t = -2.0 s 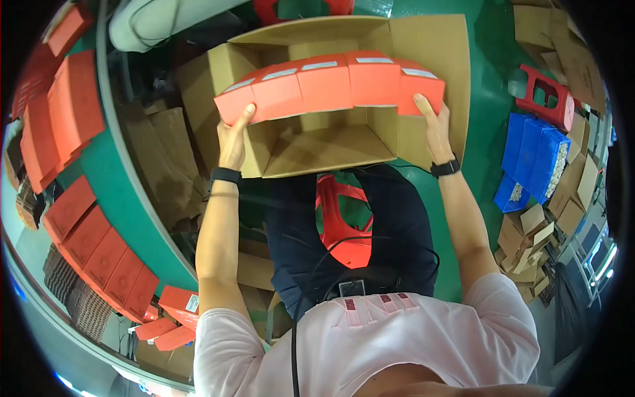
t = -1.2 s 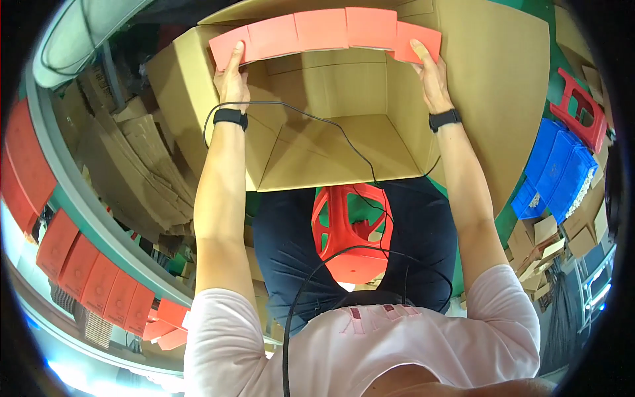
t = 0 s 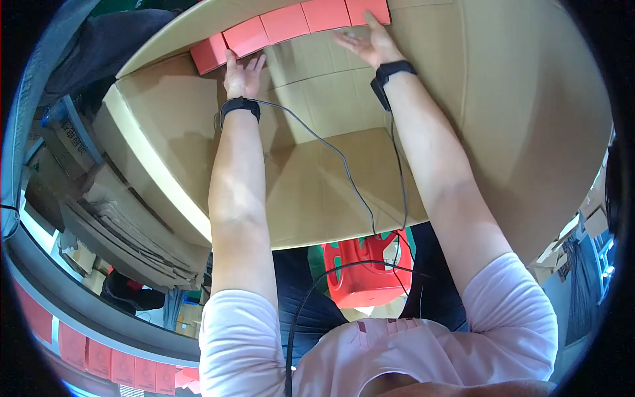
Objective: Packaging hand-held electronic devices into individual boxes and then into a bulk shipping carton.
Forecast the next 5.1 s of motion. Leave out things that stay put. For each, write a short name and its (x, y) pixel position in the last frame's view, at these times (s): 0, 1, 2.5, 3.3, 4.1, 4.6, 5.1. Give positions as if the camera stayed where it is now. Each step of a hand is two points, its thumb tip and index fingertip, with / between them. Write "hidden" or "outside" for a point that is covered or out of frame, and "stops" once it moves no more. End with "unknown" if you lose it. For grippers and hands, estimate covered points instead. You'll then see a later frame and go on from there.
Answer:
row of five red boxes: (285, 23) (257, 50) stops
row of five red boxes: (111, 363) (111, 363) outside (321, 328) (296, 51) (302, 63) (300, 71)
left hand: (230, 48)/(236, 52) outside (170, 394)/(171, 383) (173, 244)/(185, 202) (219, 82)/(218, 81) (227, 74)/(240, 65) (265, 72)/(289, 66)

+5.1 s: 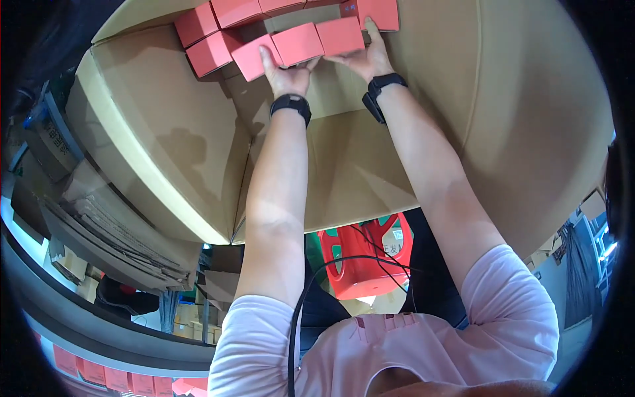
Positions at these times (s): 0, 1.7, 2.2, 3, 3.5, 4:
row of five red boxes: (298, 44) hidden (286, 35) stops
left hand: (259, 46)/(282, 44) (292, 336)/(289, 334) (258, 389)/(251, 363) outside/(175, 389) (157, 377)/(164, 353) (150, 374)/(148, 354)
right hand: (371, 19)/(347, 23) (510, 278)/(509, 271) unknown

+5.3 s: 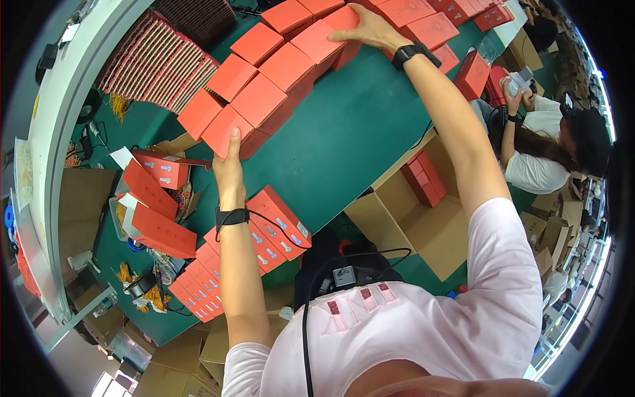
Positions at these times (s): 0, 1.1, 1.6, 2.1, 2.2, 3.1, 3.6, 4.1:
row of five red boxes: (289, 69) (313, 76) (318, 72) (315, 72) (312, 73) (374, 135) (448, 255) (428, 205)
left hand: (235, 130)/(226, 135) (245, 120)/(236, 122) (250, 116)/(242, 121) (248, 116)/(244, 126) (244, 118)/(242, 127) (266, 139)/(265, 133) (420, 192)/(410, 188) (411, 168)/(401, 167)
right hand: (331, 36)/(347, 9) (368, 50)/(404, 28) (366, 46)/(394, 11) (383, 38)/(383, 42) (380, 33)/(381, 41) (457, 154)/(447, 150) (456, 308)/(455, 303) (445, 237)/(442, 238)

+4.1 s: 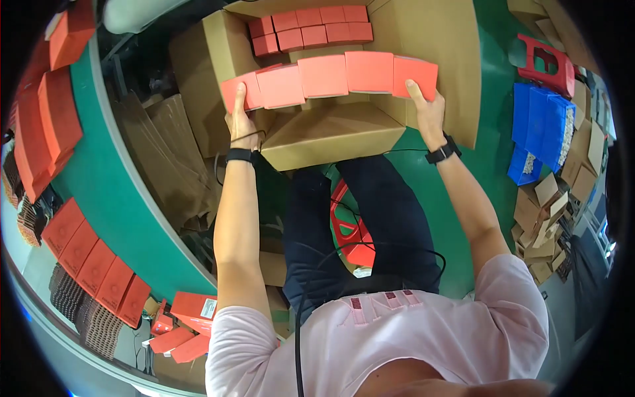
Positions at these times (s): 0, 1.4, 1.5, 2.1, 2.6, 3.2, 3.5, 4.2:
row of five red boxes: (323, 76) (315, 62) (317, 57) (311, 55) stops
row of five red boxes: (96, 268) (96, 268) (96, 268) (96, 268) (96, 268) (91, 260) (91, 253) (87, 247)
left hand: (240, 87)/(245, 88) (279, 67)/(290, 80) (286, 59)/(292, 67) (336, 199)/(321, 170) (122, 355)/(117, 328) (125, 303)/(134, 292) (126, 305)/(132, 293) (125, 307)/(138, 283)
right hand: (408, 81)/(410, 79) (364, 60)/(358, 66) (364, 56)/(354, 62) (376, 223)/(353, 210) unknown

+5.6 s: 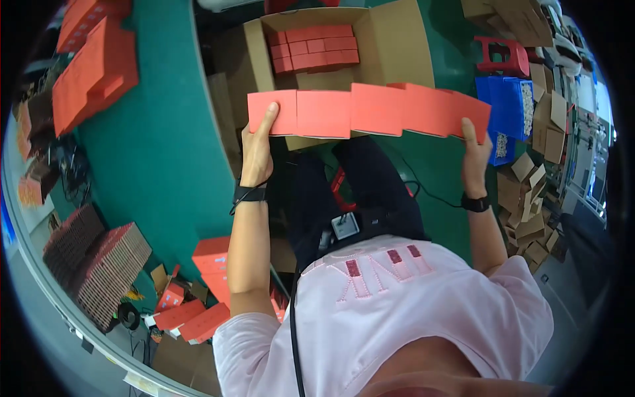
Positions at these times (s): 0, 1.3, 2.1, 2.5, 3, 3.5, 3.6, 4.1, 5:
row of five red boxes: (375, 109) (316, 89) (315, 85) (317, 82) (319, 77) stops
left hand: (271, 105)/(274, 105) (272, 83)/(274, 90) (291, 85)/(296, 90) (284, 89)/(285, 88) (284, 93)/(282, 105) (307, 114)/(311, 111) (320, 148)/(323, 144) (312, 251)/(307, 242) (296, 338)/(279, 329)
right hand: (465, 118)/(461, 110) (354, 85)/(355, 81) (342, 80)/(337, 82) (334, 78)/(326, 86) (336, 80)/(334, 85) (393, 132)/(384, 137) (414, 165)/(399, 170) (417, 248)/(390, 259) (117, 369)/(96, 316)

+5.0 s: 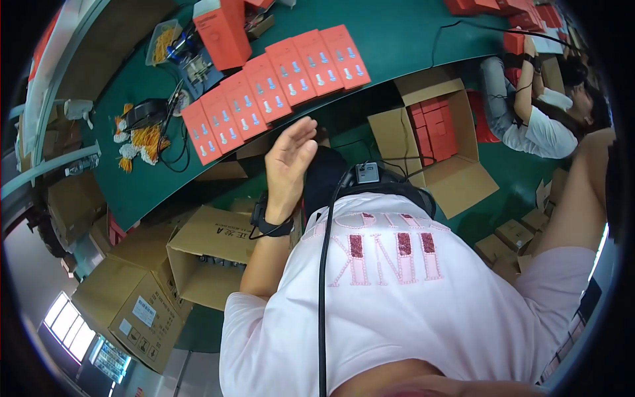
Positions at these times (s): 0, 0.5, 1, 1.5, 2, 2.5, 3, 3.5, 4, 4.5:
red handheld fan box: (345, 58) (345, 58) (345, 58) (345, 58) (363, 56) (376, 43) (421, 40) (444, 26) (404, 34) (367, 37)
left hand: (314, 143)/(308, 120) (233, 151)/(224, 133) (315, 108)/(303, 98) (325, 107)/(328, 107) (378, 100)/(353, 90) (388, 62)/(363, 34) (418, 66)/(398, 22) (431, 55)/(430, 15) (399, 68)/(393, 22) (368, 78)/(352, 34)
right hand: (549, 59)/(531, 40) (571, 72)/(566, 46) unknown

